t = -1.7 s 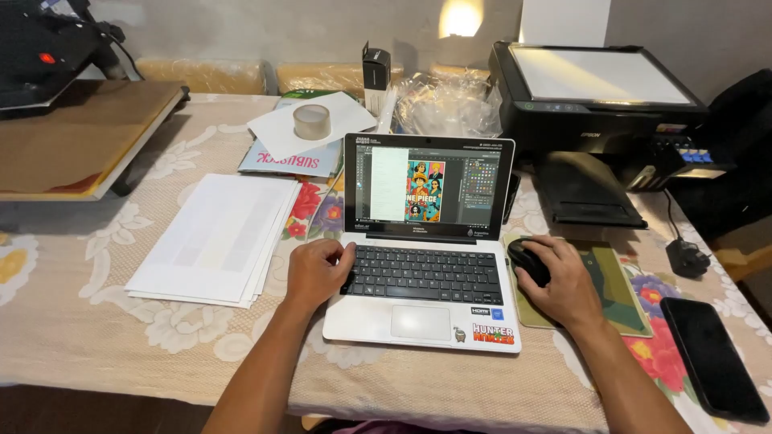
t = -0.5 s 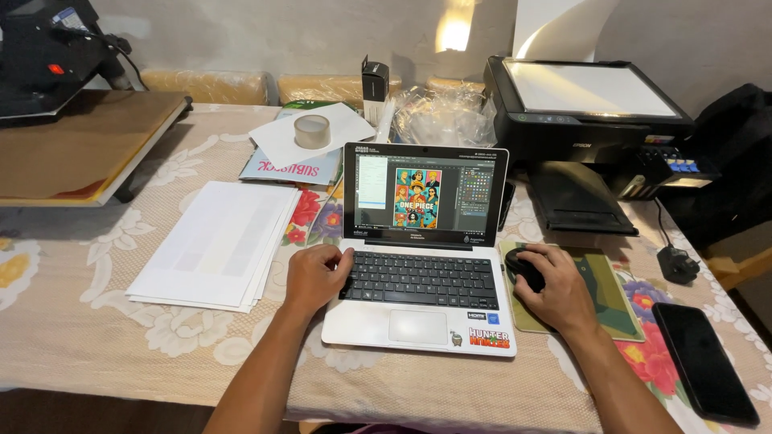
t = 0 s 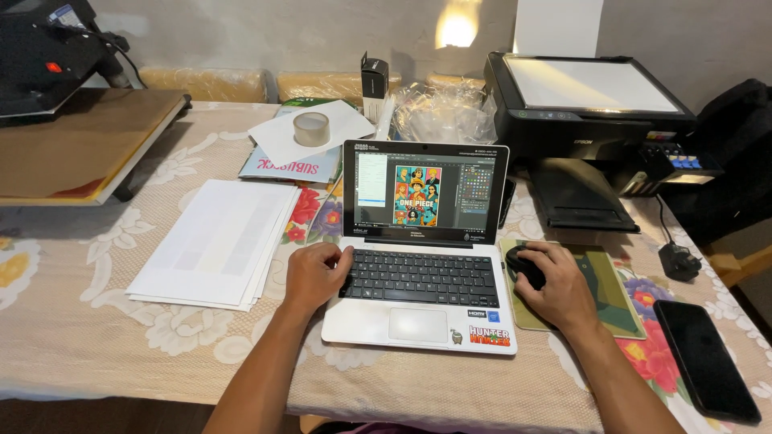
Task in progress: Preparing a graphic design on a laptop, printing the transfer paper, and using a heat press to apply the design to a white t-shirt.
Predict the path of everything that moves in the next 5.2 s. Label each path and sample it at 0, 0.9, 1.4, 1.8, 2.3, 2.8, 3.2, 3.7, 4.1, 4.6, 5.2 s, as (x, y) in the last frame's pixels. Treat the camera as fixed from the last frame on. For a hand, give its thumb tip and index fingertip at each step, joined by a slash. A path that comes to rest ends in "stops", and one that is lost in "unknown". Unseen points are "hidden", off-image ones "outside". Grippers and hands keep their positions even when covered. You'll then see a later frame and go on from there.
left hand: (348, 248)/(341, 267) (349, 248)/(341, 269) (324, 242)/(320, 228) (316, 245)/(317, 229) (319, 243)/(318, 229) (317, 242)/(317, 228) (318, 244)/(317, 229) (315, 243)/(322, 229) (319, 242)/(320, 229) (320, 244)/(321, 229) (318, 242)/(314, 226)
right hand: (521, 275)/(518, 254) (528, 274)/(531, 247) (526, 275)/(532, 247) (525, 275)/(532, 247) (525, 274)/(531, 247) (526, 272)/(530, 247) (528, 272)/(529, 250) stops

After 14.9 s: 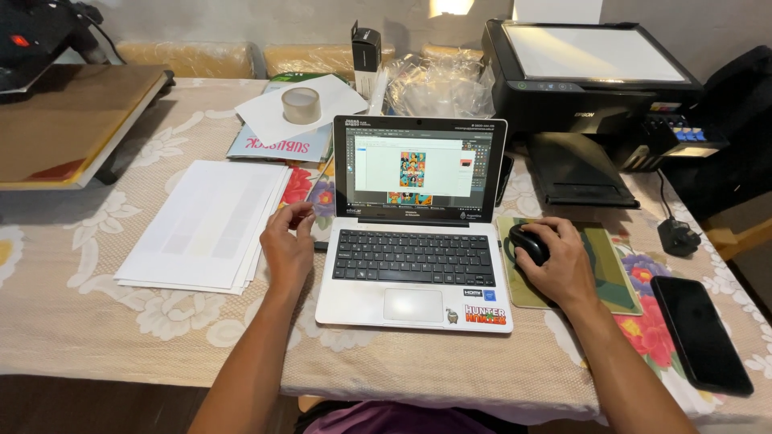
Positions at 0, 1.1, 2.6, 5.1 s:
left hand: (313, 218)/(312, 207) (305, 224)/(308, 212) (306, 227)/(311, 216) (522, 1)/(512, 8)
right hand: (520, 250)/(526, 229) (519, 249)/(524, 229) (516, 249)/(526, 226) outside

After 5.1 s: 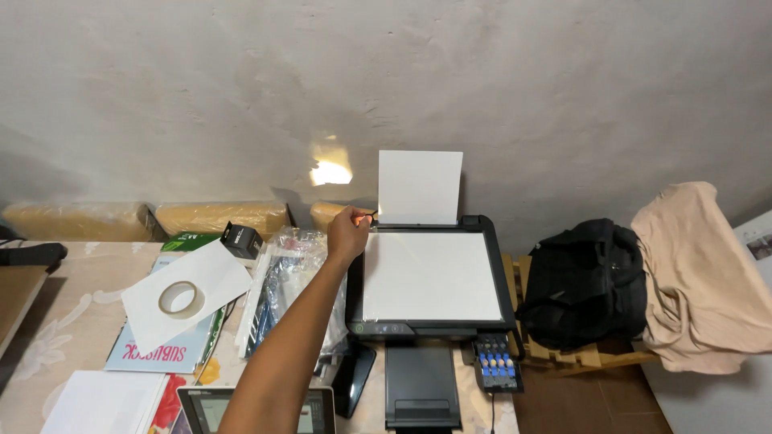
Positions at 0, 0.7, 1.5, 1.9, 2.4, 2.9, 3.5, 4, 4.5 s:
left hand: (370, 219)/(365, 217) (383, 195)/(379, 188) (378, 164)/(373, 153) (402, 179)/(380, 154) (406, 182)/(390, 167) (405, 182)/(386, 163) (348, 224)/(322, 197) outside outside
right hand: (571, 373)/(563, 357) (457, 207)/(462, 199) (460, 166)/(462, 156) (436, 167)/(455, 157) (435, 168)/(449, 163) (438, 169)/(458, 157) (505, 244)/(526, 204) unknown

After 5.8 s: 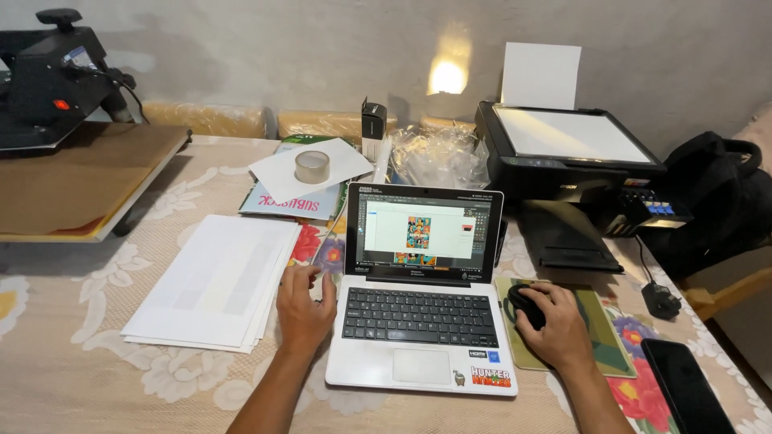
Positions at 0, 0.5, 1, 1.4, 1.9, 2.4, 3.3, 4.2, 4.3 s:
left hand: (325, 276)/(320, 273) (323, 279)/(319, 277) (324, 279)/(319, 278) (324, 280)/(321, 281) (326, 283)/(325, 287) (329, 286)/(328, 289) stops

